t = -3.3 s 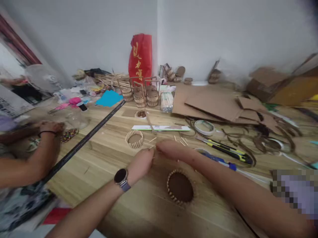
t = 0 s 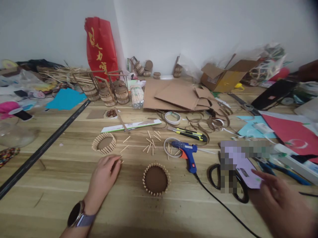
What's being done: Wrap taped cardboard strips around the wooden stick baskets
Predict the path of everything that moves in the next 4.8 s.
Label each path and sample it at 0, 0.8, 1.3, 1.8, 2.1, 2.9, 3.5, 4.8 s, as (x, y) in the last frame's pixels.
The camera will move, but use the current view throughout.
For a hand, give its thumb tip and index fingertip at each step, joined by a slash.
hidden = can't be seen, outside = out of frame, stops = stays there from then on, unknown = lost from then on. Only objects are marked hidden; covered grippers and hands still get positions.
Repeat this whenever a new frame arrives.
blue hot glue gun: (188, 153) (188, 153) (188, 153) (188, 153) (186, 150) (200, 147) (214, 143) (191, 145)
thin white tape roll: (172, 147) (172, 147) (172, 147) (172, 147) (172, 147) (177, 147) (194, 160) hidden
left hand: (120, 162)/(121, 159) (120, 162)/(122, 160) (120, 163)/(122, 161) (119, 161)/(122, 156) (159, 212)/(157, 184) (167, 150)/(169, 150) (183, 157)/(182, 159) (136, 156)/(137, 154)
right hand: (259, 182)/(250, 173) (257, 176)/(251, 172) (248, 158)/(239, 154) (200, 171)/(197, 167) (188, 157)/(191, 152) unknown

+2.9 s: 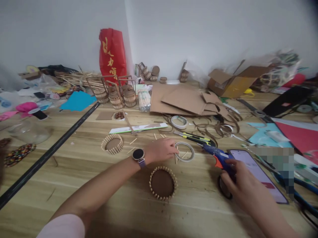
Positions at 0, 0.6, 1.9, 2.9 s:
blue hot glue gun: (209, 153) (224, 149) (199, 150) (199, 150)
thin white tape roll: (184, 152) (201, 166) hidden (187, 151)
bunch of short wooden sticks: (160, 137) (160, 137) (160, 137) (154, 140)
left hand: (173, 154)/(175, 154) (190, 162)/(189, 165) (142, 158)/(143, 156) (147, 142)/(149, 140)

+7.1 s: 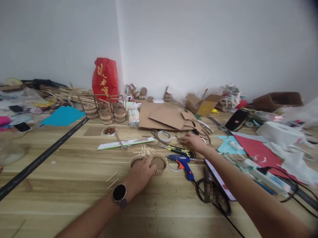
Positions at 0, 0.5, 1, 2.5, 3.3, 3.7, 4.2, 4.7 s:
narrow brown cardboard strip: (185, 141) (187, 135) (192, 135) (168, 205) (170, 195) (167, 190) (170, 195) (169, 194)
right hand: (181, 141)/(180, 136) (182, 129)/(182, 127) (193, 117)/(191, 118) (187, 200)/(193, 211) (158, 212)/(163, 215) (163, 211)/(162, 219) (168, 201)/(166, 208) (167, 202)/(163, 206)

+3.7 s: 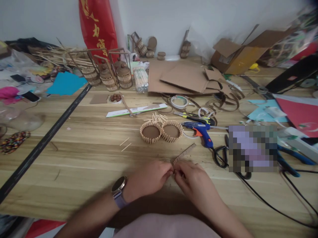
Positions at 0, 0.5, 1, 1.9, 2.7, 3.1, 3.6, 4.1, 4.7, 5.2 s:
narrow brown cardboard strip: (181, 155) (185, 160) (184, 159) (186, 157) (185, 161) (179, 169) (180, 165) (181, 166) (176, 165) (176, 165)
left hand: (170, 172)/(169, 180) (172, 167)/(174, 174) (171, 167)/(175, 169) (174, 166)/(180, 164) (177, 171)/(183, 169) (171, 167)/(171, 175) (160, 161)/(158, 163) (163, 168)/(164, 171) stops
right hand: (176, 172)/(176, 177) (182, 165)/(180, 170) (181, 166)/(177, 168) (189, 161)/(187, 165) (187, 164)/(187, 170) (187, 167)/(186, 170) (201, 164)/(197, 167) (201, 165)/(200, 169) (180, 164)/(185, 170) (188, 166)/(185, 170)

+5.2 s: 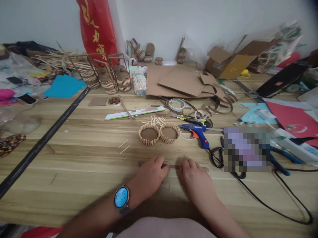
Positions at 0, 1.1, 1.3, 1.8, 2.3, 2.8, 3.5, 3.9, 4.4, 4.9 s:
blue hot glue gun: (198, 132) (198, 130) (202, 122) (202, 118) (203, 119) stops
thin white tape roll: (187, 134) (187, 134) (187, 134) (187, 134) (187, 134) (188, 132) (172, 156) (176, 160) (177, 156) (175, 159)
narrow brown cardboard strip: (174, 166) (177, 167) (177, 166) (177, 166) (177, 167) (177, 166) (175, 186) stops
left hand: (163, 170)/(163, 174) (160, 170)/(163, 174) (160, 170)/(164, 174) (161, 170)/(163, 174) (160, 170)/(163, 174) (162, 172)/(165, 173) (164, 155)/(165, 157) (173, 172)/(175, 171) (165, 167)/(167, 170) (167, 168)/(165, 176)
right hand: (186, 167)/(183, 171) (201, 140)/(204, 142) (204, 135)/(208, 136) (203, 128)/(204, 128) (202, 126)/(205, 127) (188, 140)/(188, 140) (187, 173)/(176, 168) (172, 171)/(168, 165) (173, 170)/(169, 170) (168, 171)/(164, 172)

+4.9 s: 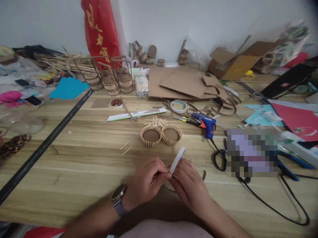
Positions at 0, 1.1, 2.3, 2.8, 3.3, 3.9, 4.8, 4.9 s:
thin white tape roll: (177, 162) (175, 162) (179, 158) (210, 163) (242, 211) (238, 209) (226, 206) (225, 205)
narrow brown cardboard strip: (173, 190) (173, 190) (173, 190) (173, 190) (182, 183) stops
left hand: (169, 171)/(167, 179) (163, 162)/(168, 167) (165, 167)/(170, 169) (162, 170)/(167, 160) (164, 180)/(168, 186) (159, 176)/(166, 179) (152, 184)/(162, 188) (155, 183)/(162, 187)
right hand: (170, 174)/(166, 175) (197, 161)/(198, 163) (177, 172)/(172, 169) (218, 174)/(212, 170) (221, 193)/(228, 201) (221, 190)/(222, 198) (209, 188)/(214, 197) (208, 187)/(214, 195)

